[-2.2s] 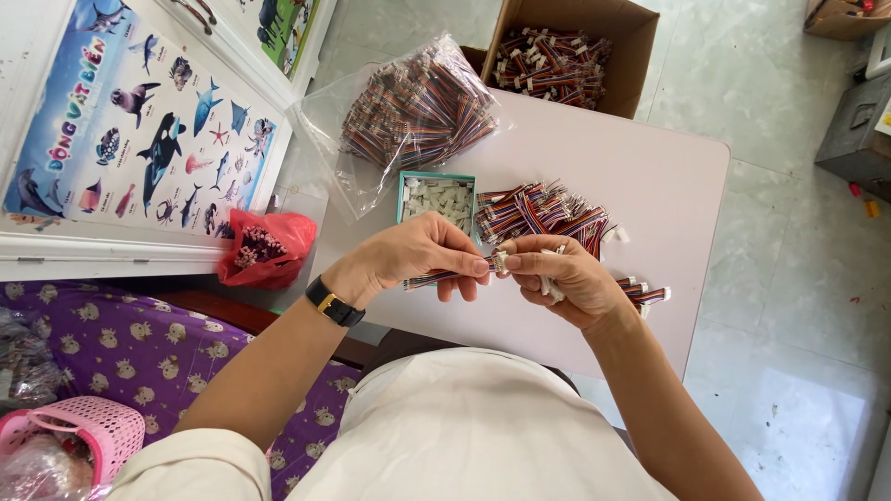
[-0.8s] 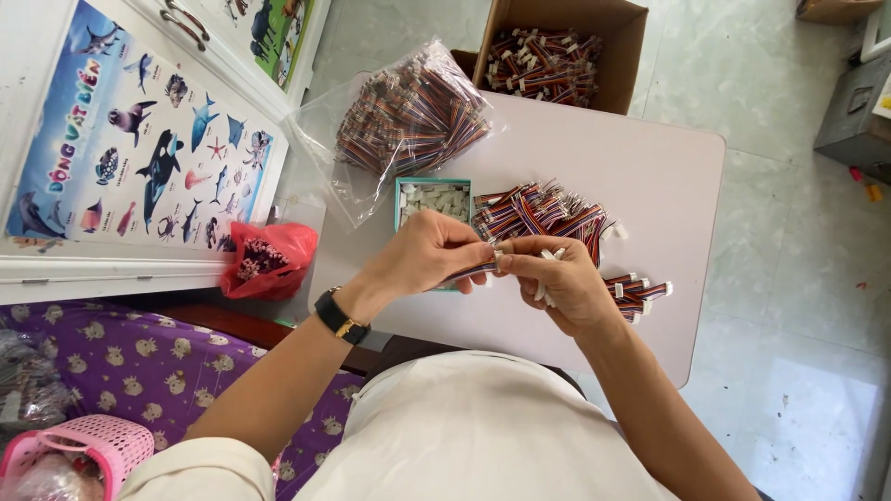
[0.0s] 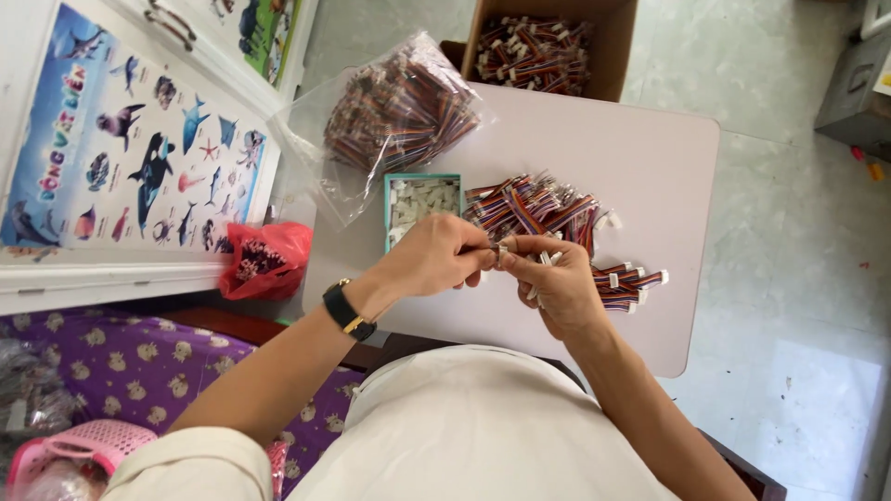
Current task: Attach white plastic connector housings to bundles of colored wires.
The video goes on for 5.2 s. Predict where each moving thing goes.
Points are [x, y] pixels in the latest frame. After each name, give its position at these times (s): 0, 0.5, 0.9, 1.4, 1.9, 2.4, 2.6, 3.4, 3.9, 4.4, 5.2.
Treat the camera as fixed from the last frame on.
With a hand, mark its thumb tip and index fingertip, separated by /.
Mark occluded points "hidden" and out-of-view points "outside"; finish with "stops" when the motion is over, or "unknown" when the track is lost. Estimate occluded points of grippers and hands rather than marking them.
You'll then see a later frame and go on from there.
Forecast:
colored wire bundle: [480, 253] [588, 283] hidden hidden hidden hidden hidden hidden hidden hidden hidden
colored wire bundle: hidden hidden [568, 222] [511, 222] [502, 275] [492, 286] [489, 282] [468, 284] [423, 284] [407, 279] [428, 280]
handful of white connector housings: [542, 276] [656, 308] [588, 257] [563, 278] [588, 257] [566, 258] [569, 263] [557, 267] [493, 259] [487, 263] [529, 269]
white connector housing: [501, 255] [622, 283] hidden hidden hidden hidden hidden hidden hidden hidden hidden
white connector housing: hidden hidden hidden hidden hidden hidden hidden hidden [455, 242] [448, 242] [484, 261]
left hand: [492, 262]/[488, 274] [526, 248]/[541, 225] [537, 231]/[550, 229] [532, 246]/[539, 245] [523, 250]/[537, 248] [515, 262]/[529, 265] [517, 254]/[527, 258] [499, 262]/[509, 267] [448, 256]/[460, 254] [436, 254]/[446, 253] [465, 280]/[466, 289]
right hand: [497, 257]/[502, 245] [621, 286]/[622, 280] [557, 239]/[551, 244] [528, 254]/[526, 258] [552, 225]/[540, 226] [527, 239]/[522, 233] [532, 229]/[526, 228] [547, 240]/[528, 233] [461, 228]/[456, 227] [454, 249]/[447, 238] [494, 263]/[487, 249]

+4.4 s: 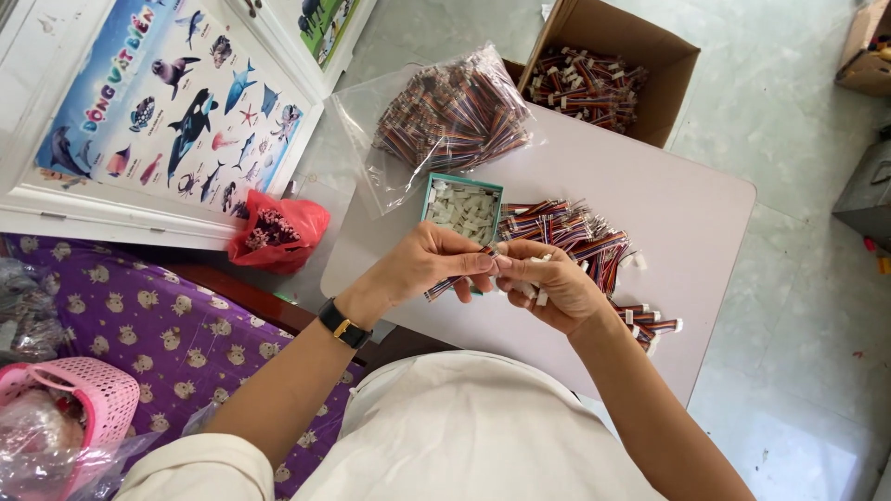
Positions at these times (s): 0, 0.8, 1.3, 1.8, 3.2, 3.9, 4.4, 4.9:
colored wire bundle: [451, 280] [473, 285] [485, 287] [487, 289] [495, 286] [494, 283] [494, 281] [535, 272]
handful of white connector housings: [530, 281] [573, 297] [587, 302] [590, 302] [599, 290] stops
white connector housing: [497, 252] [529, 279] [545, 284] [544, 283] [550, 284] [550, 284] [550, 280] [557, 272]
left hand: [489, 262]/[496, 263] [513, 294]/[511, 302] [525, 298]/[527, 307] [531, 299]/[532, 303] [538, 296]/[530, 297] [540, 295]/[534, 294] [537, 293]/[532, 292] [546, 290]/[536, 298]
right hand: [502, 260]/[495, 248] [539, 283]/[534, 267] [557, 288]/[553, 270] [555, 288]/[552, 272] [551, 290]/[554, 276] [557, 287]/[559, 276] [546, 288]/[553, 277] [553, 278]/[561, 271]

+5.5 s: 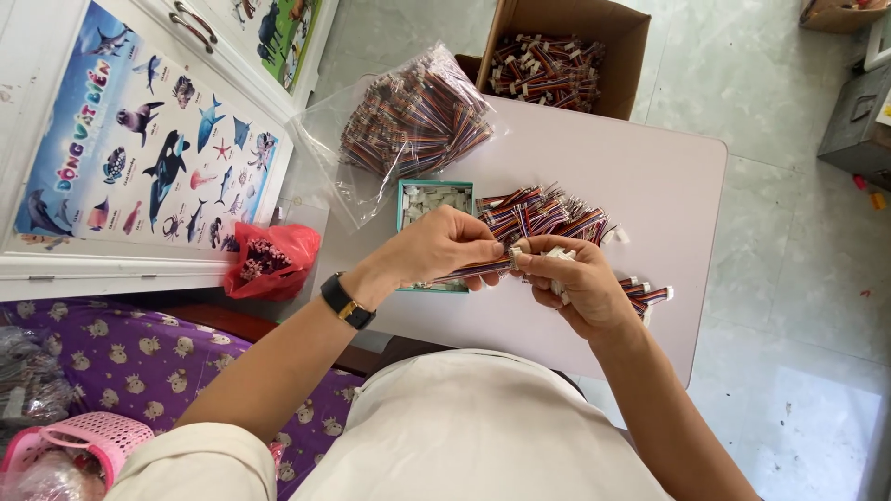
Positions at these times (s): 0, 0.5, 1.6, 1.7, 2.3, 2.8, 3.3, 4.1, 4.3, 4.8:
colored wire bundle: [473, 270] [493, 266] [493, 255] [496, 256] [499, 256] [490, 252] [504, 256] [558, 292] [568, 292] [595, 299]
handful of white connector housings: [560, 266] [562, 268] [557, 264] [557, 266] [558, 267] [556, 260] [563, 273] [613, 312] [615, 314] [657, 317]
white connector housing: [514, 256] [519, 258] [517, 251] [517, 254] [520, 250] [518, 250] [527, 260] [573, 294] [586, 292] [637, 291]
left hand: [502, 252]/[500, 269] [500, 253]/[499, 265] [502, 249]/[504, 251] [501, 250]/[503, 253] [509, 249]/[506, 252] [504, 258]/[498, 257] [510, 263]/[509, 261] [554, 289]/[547, 292] [565, 293]/[558, 296] [554, 234]/[549, 233]
right hand: [519, 260]/[515, 249] [522, 263]/[520, 252] [518, 257]/[519, 248] [516, 258]/[517, 249] [520, 256]/[520, 248] [518, 256]/[522, 247] [525, 266]/[526, 257] [575, 300]/[576, 292] [579, 301]/[579, 295] [644, 284]/[636, 294]

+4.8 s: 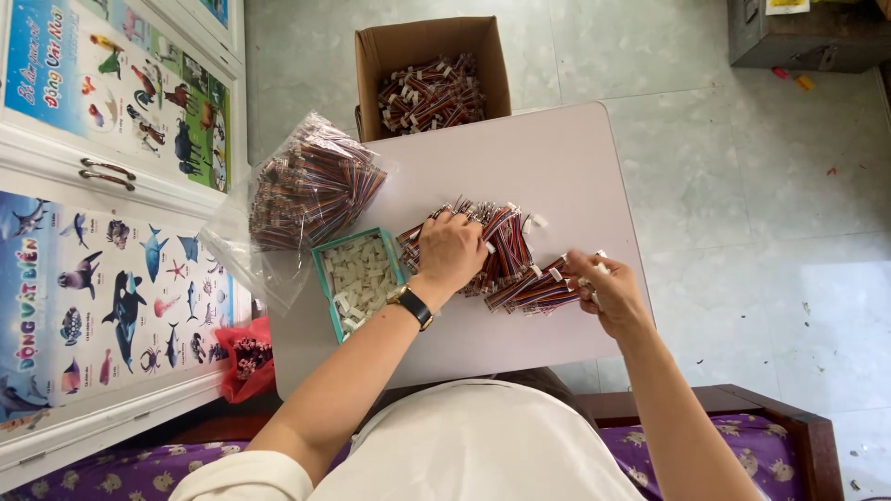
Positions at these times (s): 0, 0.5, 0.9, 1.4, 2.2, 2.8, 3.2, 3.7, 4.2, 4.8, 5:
colored wire bundle: hidden [507, 223] [456, 241] [433, 307] [398, 320] [384, 328] [372, 330] [373, 326] [375, 327] [375, 324] [381, 320]
handful of white connector housings: [596, 280] [525, 277] [500, 273] [509, 254] [462, 297] [454, 305] [463, 293] [470, 284] stops
left hand: [479, 237]/[476, 238] [497, 251]/[496, 247] [460, 264]/[468, 264] [442, 283]/[459, 285] [410, 299]/[421, 292] [404, 313]/[415, 310] [400, 317]/[405, 316] [401, 316]/[407, 316] [404, 317]/[412, 316] [408, 312]/[414, 312] [412, 312]/[420, 308]
right hand: [572, 254]/[572, 265] [497, 240]/[493, 252] [461, 285]/[467, 293] [466, 251]/[454, 255] [426, 267]/[420, 269] [423, 290]/[412, 285] [430, 286]/[422, 279] [435, 291]/[427, 279] [441, 290]/[429, 278] [438, 290]/[428, 278] [437, 284]/[429, 274]

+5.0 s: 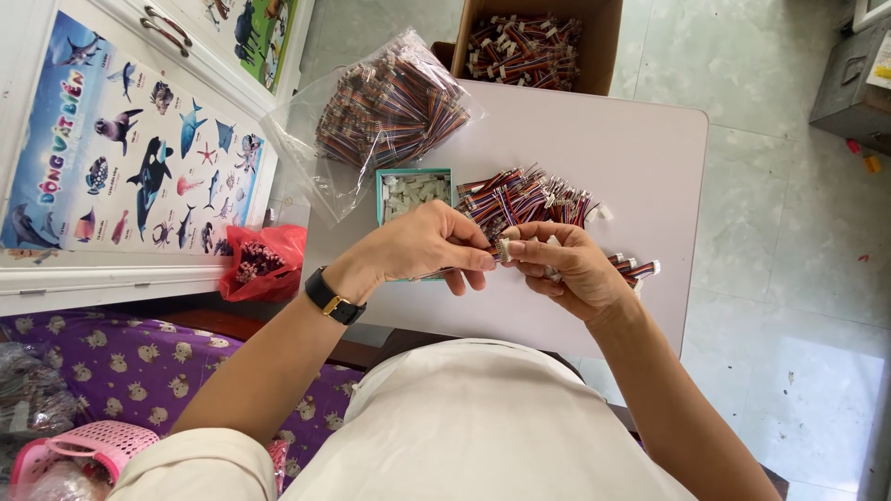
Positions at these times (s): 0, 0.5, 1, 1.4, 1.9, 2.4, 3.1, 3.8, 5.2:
colored wire bundle: [448, 267] [490, 254] [496, 245] [573, 274] hidden hidden hidden hidden hidden
colored wire bundle: hidden hidden hidden hidden [536, 237] [524, 207] [495, 270] [470, 265] [448, 270]
handful of white connector housings: [553, 256] [539, 251] [545, 255] hidden hidden hidden hidden [555, 261] [558, 276]
white connector housing: [504, 250] [501, 253] [511, 246] [617, 269] hidden hidden hidden hidden hidden
left hand: [487, 268]/[493, 267] [492, 256]/[492, 272] [504, 253]/[504, 271] [511, 230]/[523, 225] [519, 238]/[551, 234] [535, 235]/[540, 242] [521, 246]/[533, 247] [497, 242]/[506, 248] [497, 270]/[499, 277]
right hand: [515, 247]/[506, 236] [504, 253]/[506, 244] [508, 252]/[511, 243] [620, 266]/[619, 259] [536, 249]/[536, 259] [528, 254]/[521, 251] [540, 218]/[529, 223] [541, 225]/[521, 219] [524, 259]/[513, 242]

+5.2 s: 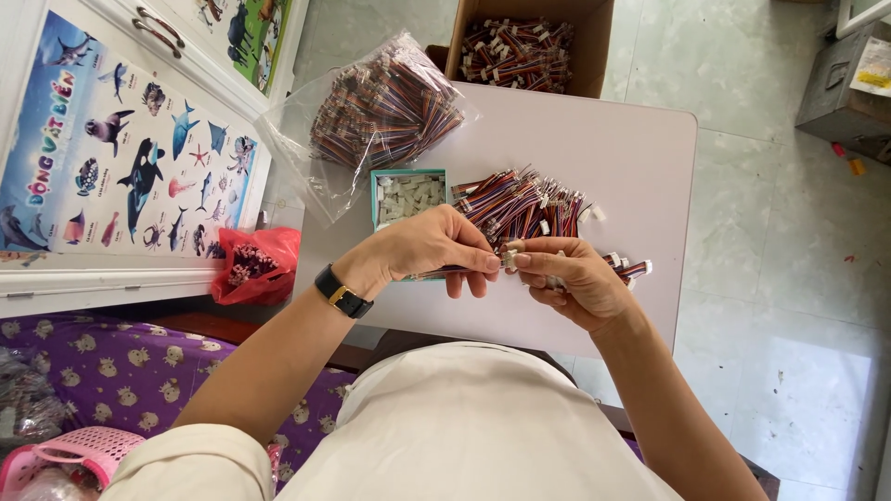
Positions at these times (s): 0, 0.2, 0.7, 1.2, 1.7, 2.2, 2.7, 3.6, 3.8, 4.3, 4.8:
colored wire bundle: [445, 270] [455, 267] [457, 266] [459, 265] [460, 261] [499, 257] [500, 255] [505, 258] [505, 254] [512, 257] [575, 273]
handful of white connector housings: [555, 276] [559, 269] [564, 265] [563, 264] [565, 265] [561, 258] [558, 255] [562, 264] [564, 263] [573, 264] hidden
white connector housing: [510, 259] [509, 258] [515, 256] [513, 256] [512, 255] [514, 256] [513, 252] [516, 257] [521, 252] [527, 253] [612, 260]
left hand: [495, 270]/[497, 276] [494, 271]/[494, 275] [495, 269]/[492, 274] [500, 269]/[499, 273] [501, 263]/[505, 262] [503, 267]/[500, 272] [510, 262]/[503, 266] [509, 263]/[511, 271] [510, 260]/[506, 276] [520, 252]/[514, 271] [516, 241]/[503, 240]
right hand: [522, 258]/[511, 242] [521, 255]/[509, 239] [523, 254]/[516, 240] [523, 256]/[513, 239] [526, 257]/[519, 243] [521, 257]/[521, 248] [517, 254]/[518, 248] [515, 261]/[518, 252] [518, 257]/[521, 248] [527, 259]/[530, 250] [618, 267]/[627, 262]

